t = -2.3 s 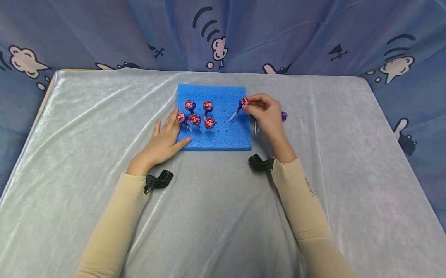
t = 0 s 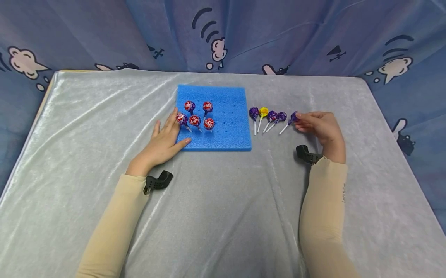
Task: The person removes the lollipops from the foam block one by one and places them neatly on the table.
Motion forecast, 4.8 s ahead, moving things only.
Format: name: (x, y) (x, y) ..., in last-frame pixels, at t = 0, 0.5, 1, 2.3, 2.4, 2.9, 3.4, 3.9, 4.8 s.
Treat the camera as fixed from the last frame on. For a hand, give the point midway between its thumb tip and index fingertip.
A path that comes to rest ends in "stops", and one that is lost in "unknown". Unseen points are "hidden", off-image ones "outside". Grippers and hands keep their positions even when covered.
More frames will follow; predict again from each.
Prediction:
right hand: (302, 116) (302, 119) (301, 119) (296, 100) (293, 98) (271, 101) (246, 111) (221, 122) (215, 124)

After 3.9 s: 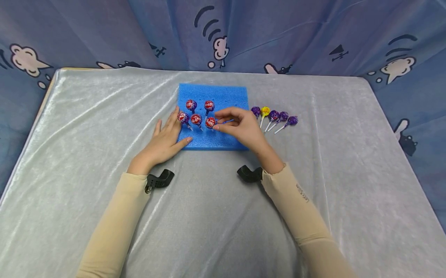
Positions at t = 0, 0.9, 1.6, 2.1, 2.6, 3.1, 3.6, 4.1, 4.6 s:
purple and red lollipop: (210, 123) (212, 121) (242, 113) (263, 124) (261, 132) (257, 135) stops
right hand: (223, 121) (217, 123) (246, 117) (270, 125) (267, 134) (266, 137) (268, 136) (268, 134) (260, 129)

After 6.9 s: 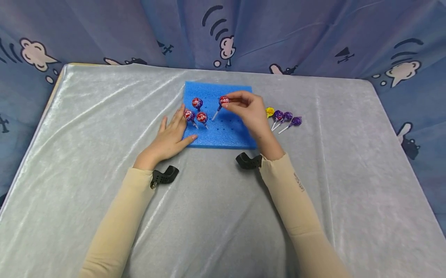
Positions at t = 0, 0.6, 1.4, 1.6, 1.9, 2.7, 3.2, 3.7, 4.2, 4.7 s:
purple and red lollipop: (224, 101) (239, 107) (257, 112) (263, 114) (271, 119) (270, 129) (270, 133) stops
right hand: (232, 101) (247, 108) (264, 113) (270, 116) (279, 119) (278, 129) (279, 131) (280, 129) (275, 119) (246, 117)

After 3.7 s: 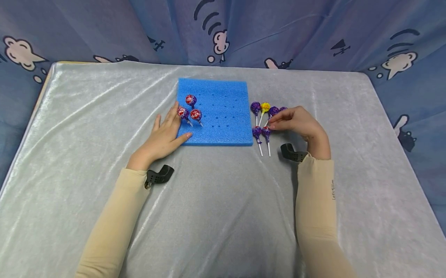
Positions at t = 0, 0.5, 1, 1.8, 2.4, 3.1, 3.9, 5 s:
purple and red lollipop: (196, 114) (196, 114) (196, 114) (196, 114) (197, 114) (195, 115) (214, 110) (257, 113)
right hand: (276, 124) (270, 114) (241, 113) (209, 113) (205, 115) (203, 115) (222, 111) (264, 113)

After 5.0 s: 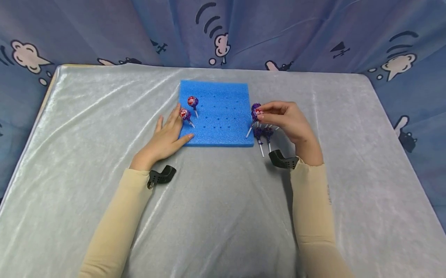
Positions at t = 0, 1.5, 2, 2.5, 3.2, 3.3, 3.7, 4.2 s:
purple and red lollipop: (258, 114) (279, 130) stops
right hand: (265, 114) (286, 129) (286, 129) (288, 129) (285, 119) (281, 118) (265, 114) (238, 107)

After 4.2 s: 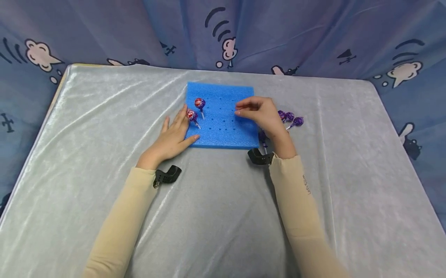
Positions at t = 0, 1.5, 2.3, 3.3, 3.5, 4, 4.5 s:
purple and red lollipop: (200, 103) (200, 103) (214, 98) (240, 106) (246, 108) (259, 108) (272, 111)
right hand: (244, 109) (207, 102) (221, 98) (248, 107) (254, 108) (267, 109) (282, 111)

